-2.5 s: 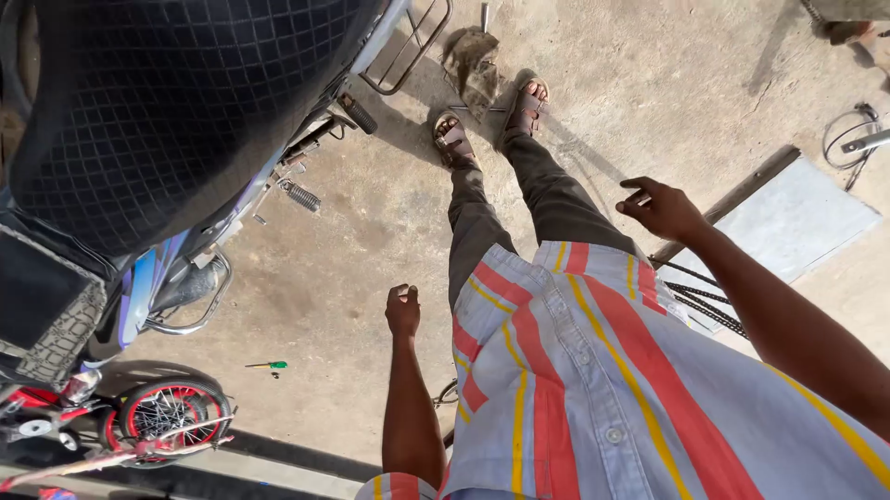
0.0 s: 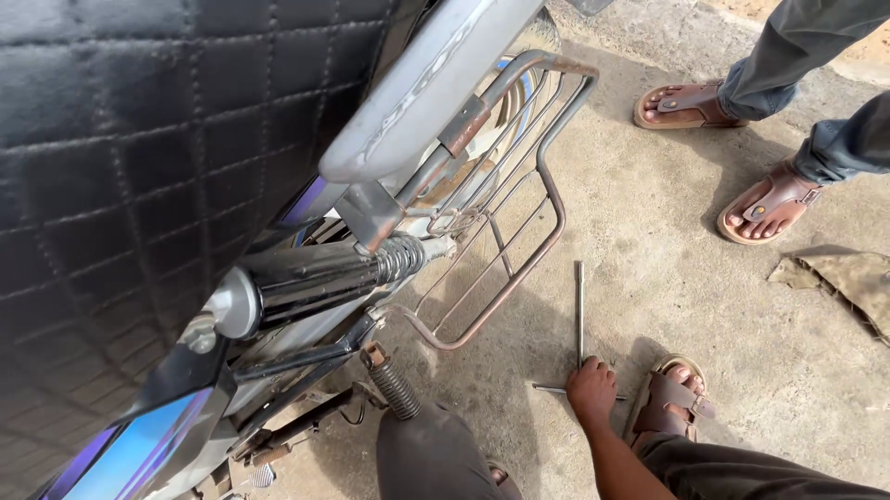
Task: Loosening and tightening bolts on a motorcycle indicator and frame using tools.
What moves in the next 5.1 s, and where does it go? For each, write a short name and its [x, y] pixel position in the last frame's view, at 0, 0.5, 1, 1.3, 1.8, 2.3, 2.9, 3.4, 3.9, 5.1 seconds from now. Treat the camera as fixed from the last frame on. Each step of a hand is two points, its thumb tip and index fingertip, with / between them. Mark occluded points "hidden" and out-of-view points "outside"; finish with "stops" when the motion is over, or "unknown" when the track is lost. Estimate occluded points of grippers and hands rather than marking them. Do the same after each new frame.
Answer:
metal T-handle socket wrench: [580, 340] [537, 386] [577, 325] [475, 260] [476, 242] [475, 240] [468, 250] [485, 217] [473, 252] [462, 250]
right hand: [576, 372]/[590, 366] [542, 377]/[536, 388] [504, 468]/[503, 451] [404, 446]/[403, 428] [403, 399]/[403, 383] [408, 406]/[410, 384] [503, 379]/[439, 434] [555, 339]/[517, 452] [505, 329]/[443, 403] [494, 328]/[408, 382]

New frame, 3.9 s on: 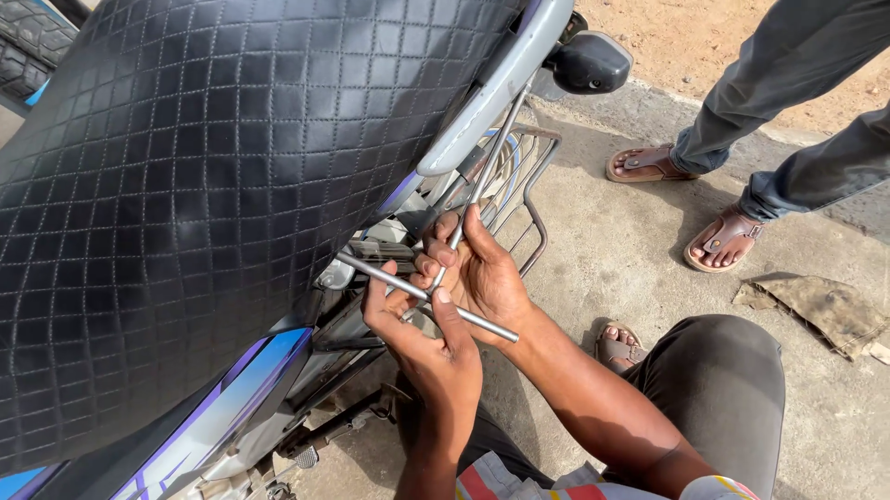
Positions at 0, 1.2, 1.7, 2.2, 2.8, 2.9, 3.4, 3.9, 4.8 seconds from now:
metal T-handle socket wrench: [469, 215] [448, 212] [452, 210] [455, 211] [418, 210] [421, 200] [458, 185] [458, 185] [448, 199]
left hand: [444, 293]/[386, 271] [392, 316]/[378, 295] [418, 278]/[373, 244] [424, 291]/[410, 271] [386, 265]/[360, 232] [380, 259]/[363, 227] [424, 278]/[438, 261] [412, 266]/[384, 241] [427, 285]/[433, 248]
right hand: [480, 206]/[447, 234] [470, 191]/[428, 211] [470, 193]/[431, 211] [466, 198]/[430, 220] [449, 173]/[409, 192] [450, 168]/[410, 187] [472, 171]/[442, 191] [466, 184]/[431, 202] [465, 173]/[434, 201]

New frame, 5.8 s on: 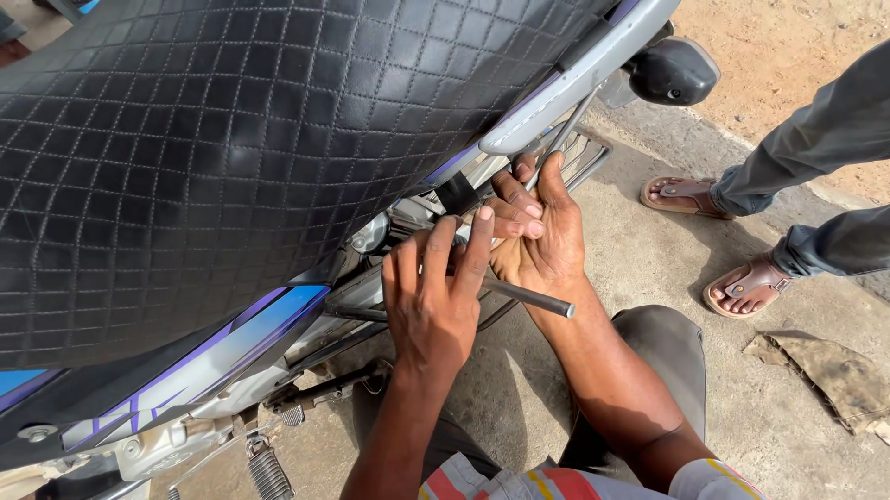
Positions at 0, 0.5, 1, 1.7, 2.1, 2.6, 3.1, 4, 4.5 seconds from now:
metal T-handle socket wrench: [528, 185] [525, 196] [528, 181] [513, 199] [503, 203] [501, 218] [465, 204] [503, 202] [539, 224]
left hand: [464, 256]/[485, 211] [455, 253]/[446, 231] [491, 269]/[462, 239] [464, 268]/[477, 258] [456, 265]/[468, 246] [465, 282]/[470, 263] [440, 244]/[429, 246] [504, 230]/[485, 247] [563, 342]/[535, 296]
right hand: [561, 153]/[530, 177] [571, 155]/[540, 176] [571, 155]/[536, 174] [647, 111]/[686, 80] [629, 72]/[653, 58] [622, 73]/[637, 43] [626, 76]/[641, 56] [621, 80]/[633, 58] [629, 79]/[635, 50]

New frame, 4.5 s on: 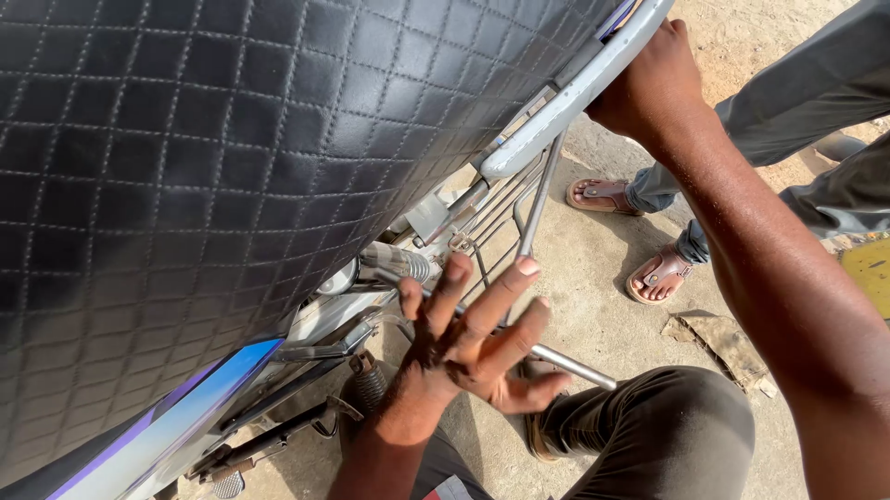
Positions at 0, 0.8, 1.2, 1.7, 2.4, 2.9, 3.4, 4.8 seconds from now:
metal T-handle socket wrench: [530, 239] [531, 238] [537, 232] [489, 225] [503, 227] [548, 272] [502, 239] [482, 216]
left hand: [564, 370]/[527, 318] [479, 300]/[372, 322] [490, 291]/[410, 272] [458, 239]/[432, 247] [489, 321]/[472, 303] [448, 314]/[471, 332] [376, 302]/[414, 327] [380, 291]/[437, 244]
right hand: [596, 82]/[603, 53] [590, 83]/[609, 41] [592, 82]/[608, 49] [600, 77]/[611, 49] [589, 85]/[611, 33] [605, 82]/[621, 37] [606, 136]/[586, 126] [591, 110]/[573, 113]

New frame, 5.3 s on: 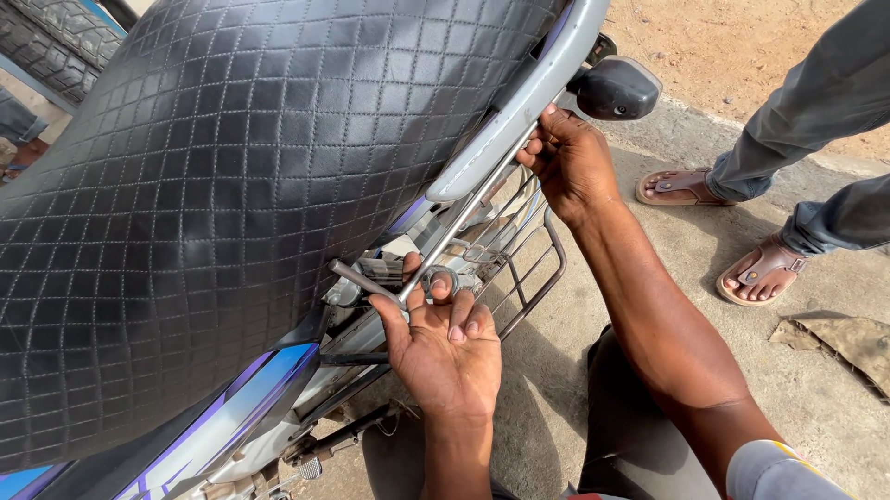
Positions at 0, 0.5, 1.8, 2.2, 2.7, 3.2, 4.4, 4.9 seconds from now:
metal T-handle socket wrench: [459, 218] [455, 220] [424, 241] [421, 254] [441, 258] [488, 250] [434, 262] [478, 269]
left hand: [369, 302]/[416, 258] [367, 299]/[419, 254] [367, 272]/[403, 261] [382, 279]/[413, 275] [421, 300]/[432, 274] [477, 316]/[466, 299] [408, 275]/[411, 280] [414, 320]/[442, 321]
right hand: [549, 105]/[535, 117] [543, 104]/[531, 117] [557, 98]/[568, 79] [562, 111]/[568, 88] [567, 107]/[572, 83] [565, 108]/[571, 87] [560, 100]/[563, 79] [563, 102]/[567, 71]

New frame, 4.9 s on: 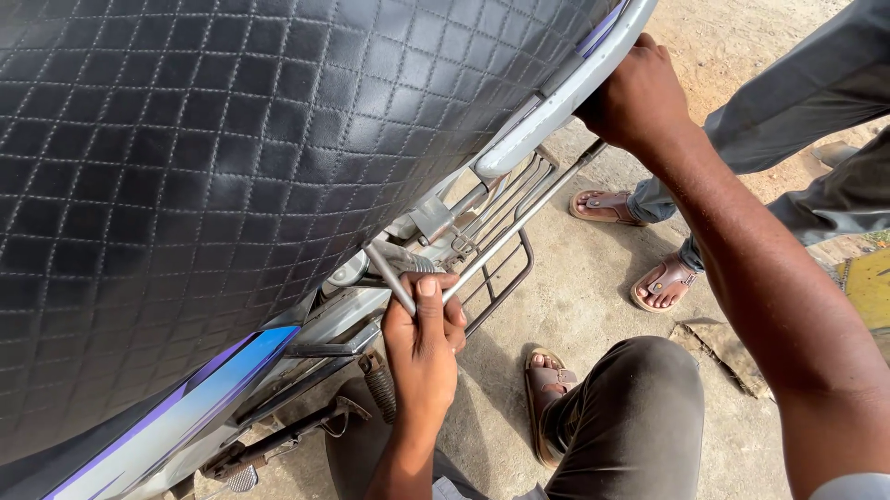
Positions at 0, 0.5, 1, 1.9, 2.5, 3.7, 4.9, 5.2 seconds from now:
metal T-handle socket wrench: [503, 236] [484, 223] [483, 229] [457, 229] [459, 217] [455, 219] [472, 224] [489, 232]
left hand: [433, 282]/[457, 286] [424, 277]/[449, 276] [433, 276]/[456, 270] [430, 334]/[432, 333] [423, 254]/[411, 236] [415, 274]/[426, 209] [430, 265]/[457, 224] [459, 276]/[463, 244]
right hand: [576, 94]/[585, 64] [614, 120]/[604, 125] [539, 131]/[528, 138] [527, 126]/[521, 139] [569, 134]/[589, 124] [588, 132]/[584, 82] [582, 127]/[585, 79] [572, 116]/[582, 90]

